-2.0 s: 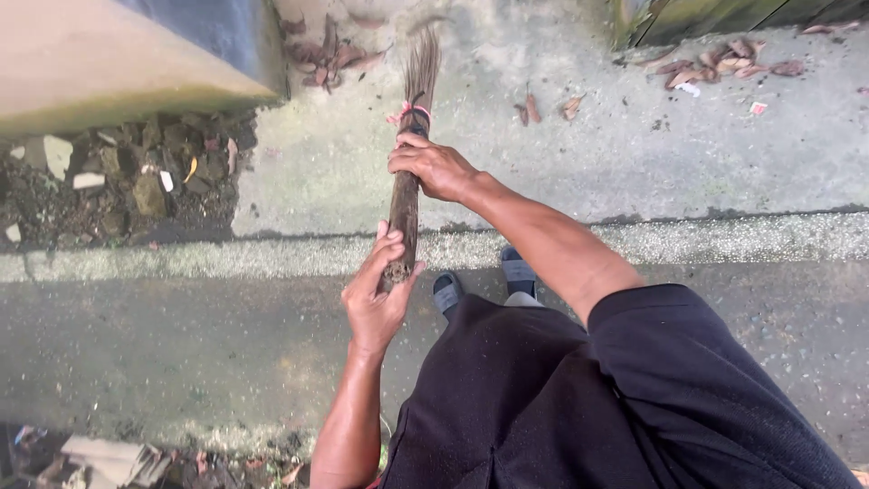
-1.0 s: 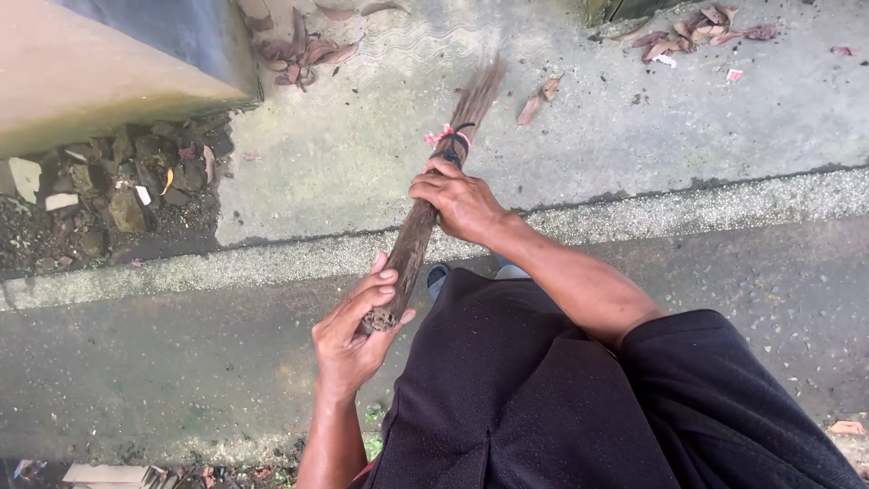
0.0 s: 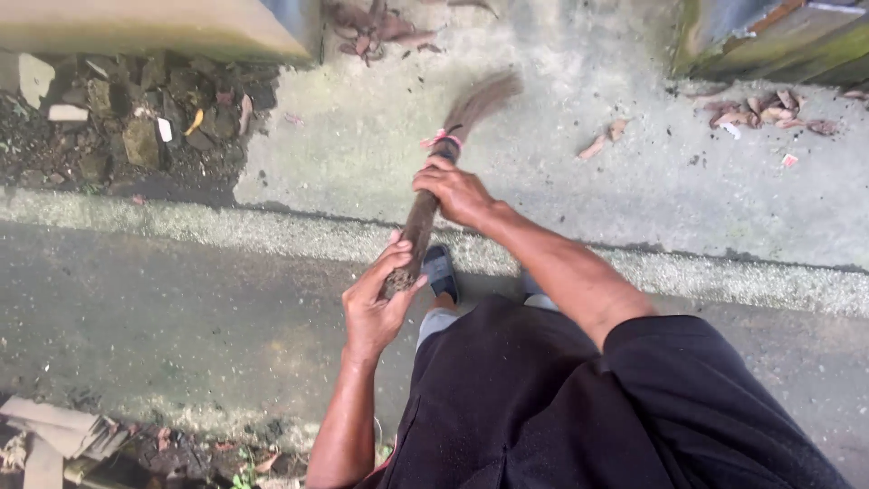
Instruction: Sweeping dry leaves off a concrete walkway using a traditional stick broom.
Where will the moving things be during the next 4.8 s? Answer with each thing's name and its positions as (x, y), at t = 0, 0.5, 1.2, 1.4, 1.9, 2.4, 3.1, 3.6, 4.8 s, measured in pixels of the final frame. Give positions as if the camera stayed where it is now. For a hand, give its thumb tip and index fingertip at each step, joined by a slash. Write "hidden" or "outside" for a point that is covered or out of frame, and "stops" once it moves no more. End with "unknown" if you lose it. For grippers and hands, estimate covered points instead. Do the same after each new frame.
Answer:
stick broom with pink tie: (437, 174) (406, 98) (397, 143) (411, 164) (525, 235) (543, 240) (493, 202) (351, 151) (568, 213)
left hand: (427, 280)/(409, 258) (383, 200)/(368, 174) (369, 254)/(353, 228) (402, 260)/(385, 237) (465, 363)/(450, 323) (514, 380)/(506, 358) (462, 330)/(453, 305) (327, 253)/(304, 238) (513, 326)/(509, 300)
right hand: (441, 192)/(416, 191) (432, 120)/(407, 113) (419, 170)/(394, 166) (425, 189)/(404, 184) (500, 245)/(484, 235) (522, 247)/(496, 236) (486, 216)/(466, 210) (361, 178)/(337, 178) (555, 223)/(534, 211)

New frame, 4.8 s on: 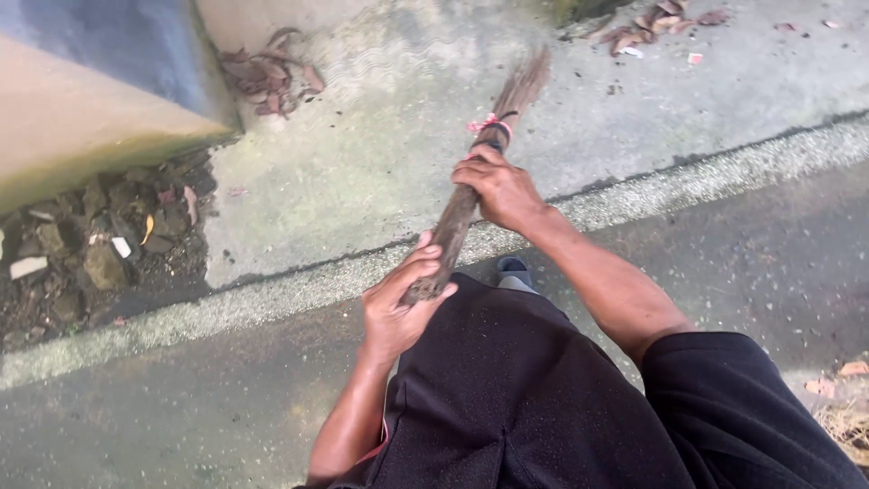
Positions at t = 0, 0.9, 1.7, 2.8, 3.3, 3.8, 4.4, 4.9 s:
stick broom with pink tie: (477, 170) (499, 192) (331, 192) (291, 203) (430, 179) (611, 136) (683, 192) (694, 240)
left hand: (458, 288)/(440, 264) (496, 295)/(476, 271) (336, 270)/(305, 254) (329, 322)/(295, 310) (447, 271)/(423, 252) (635, 237)/(622, 210) (762, 312)/(750, 292) (814, 359)/(808, 342)
right hand: (481, 186)/(457, 183) (495, 211)/(472, 209) (365, 204)/(339, 207) (340, 217)/(306, 221) (443, 207)/(418, 202) (580, 171)/(562, 161) (640, 209)/(623, 206) (641, 250)/(629, 249)

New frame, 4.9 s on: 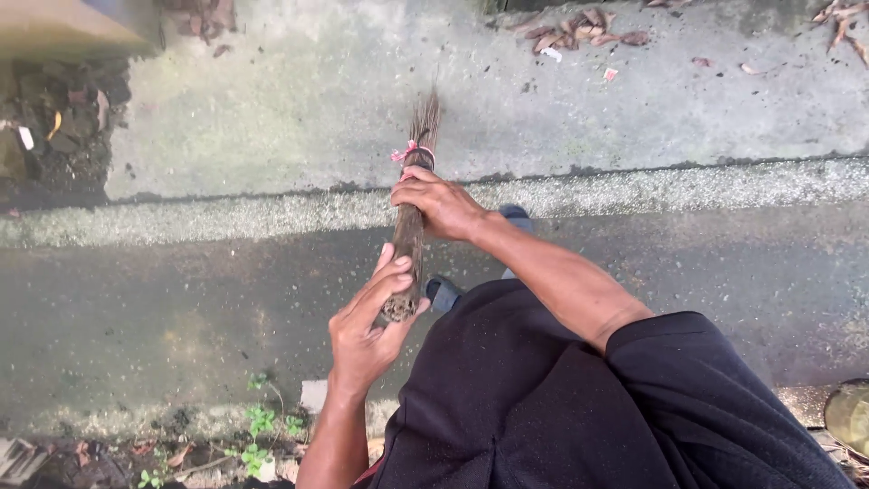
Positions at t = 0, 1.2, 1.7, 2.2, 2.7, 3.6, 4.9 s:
stick broom with pink tie: (413, 194) (529, 68) (493, 82) (435, 79) (373, 103) (358, 108) (341, 76)
left hand: (429, 302)/(412, 279) (536, 142)/(524, 108) (472, 164)/(463, 126) (420, 192)/(398, 145) (353, 188)/(333, 153) (317, 204)/(298, 166) (343, 173)/(318, 146)
right hand: (421, 214)/(397, 205) (502, 121)/(488, 105) (482, 132)/(460, 119) (430, 135)/(409, 109) (391, 141)/(363, 131) (387, 145)/(358, 135) (367, 119)/(339, 112)

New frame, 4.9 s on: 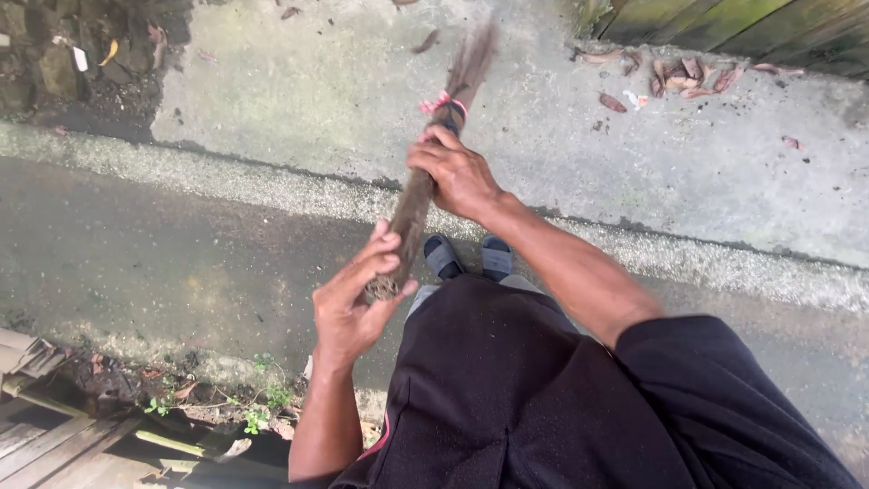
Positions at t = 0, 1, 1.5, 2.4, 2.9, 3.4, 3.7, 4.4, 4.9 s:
stick broom with pink tie: (429, 156) (232, 144) (187, 85) (316, 99) (392, 120) (521, 166) (501, 193) (489, 221) (556, 223)
left hand: (414, 286)/(397, 262) (148, 224)/(118, 196) (127, 194)/(90, 167) (228, 178)/(209, 145) (317, 218)/(303, 179) (483, 257)/(487, 220) (471, 318)/(474, 288) (455, 330)/(472, 318) (498, 306)/(513, 285)
right hand: (440, 179)/(414, 171) (283, 159)/(256, 153) (248, 113)/(218, 107) (355, 130)/(331, 111) (409, 148)/(385, 126) (499, 179)/(497, 163) (478, 200)/(472, 185) (472, 232)/(463, 214) (519, 217)/(524, 203)

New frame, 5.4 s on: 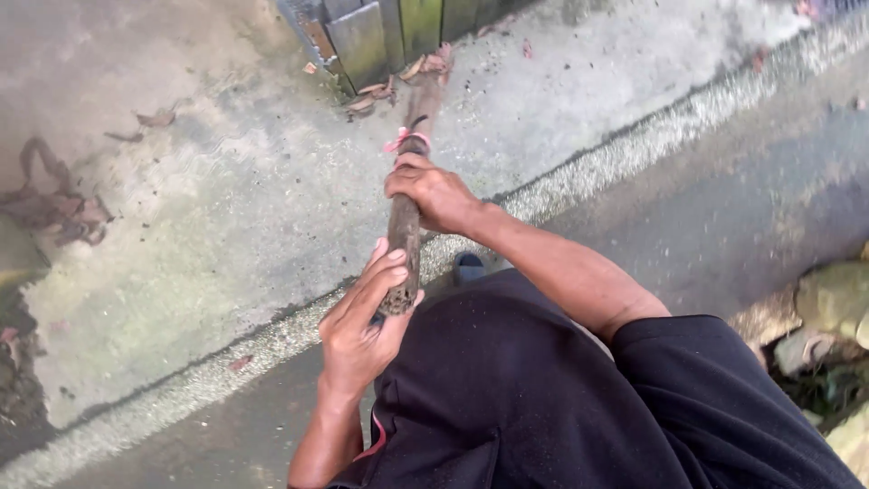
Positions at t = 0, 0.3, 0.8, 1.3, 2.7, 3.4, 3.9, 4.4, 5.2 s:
stick broom with pink tie: (409, 183) (380, 178) (359, 197) (249, 281) (262, 279) (309, 249) (325, 247) (341, 209) (310, 220)
left hand: (425, 293)/(409, 273) (424, 261)/(404, 239) (375, 304)/(353, 280) (258, 405)/(229, 392) (250, 410)/(220, 397) (322, 380)/(288, 365) (364, 356)/(342, 331) (382, 282)/(355, 261) (343, 314)/(313, 293)
right hand: (411, 208)/(390, 197) (392, 206)/(370, 201) (380, 226)/(361, 215) (288, 285)/(262, 289) (310, 283)/(287, 273) (349, 251)/(320, 254) (351, 251)/(322, 253) (365, 225)/(343, 223) (342, 233)/(313, 238)

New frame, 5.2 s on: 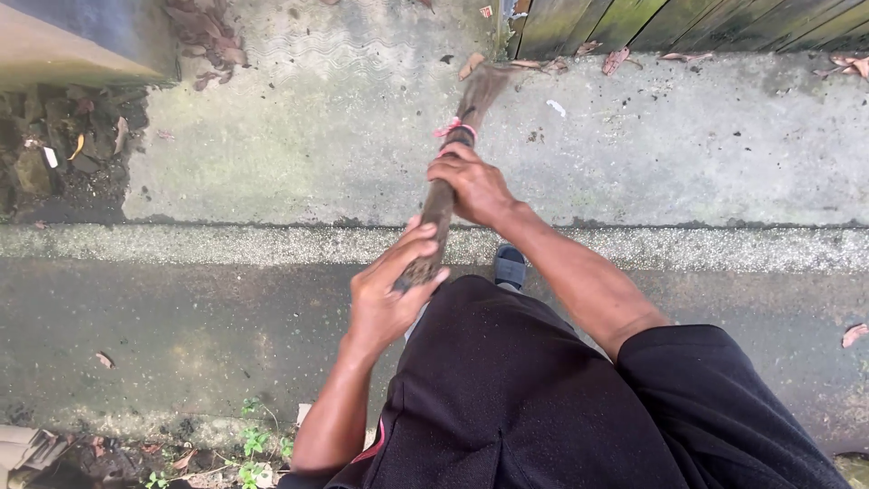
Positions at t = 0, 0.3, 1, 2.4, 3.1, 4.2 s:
stick broom with pink tie: (449, 170) (451, 197) (402, 182) (303, 181) (377, 193) (488, 178)
left hand: (448, 273)/(438, 244) (427, 314)/(416, 286) (375, 286)/(359, 261) (268, 290)/(244, 269) (328, 293)/(307, 268) (500, 284)/(489, 260)
right hand: (457, 190)/(432, 182) (461, 205)/(437, 199) (414, 201)/(394, 196) (337, 200)/(312, 201) (400, 204)/(377, 204) (491, 196)/(468, 191)

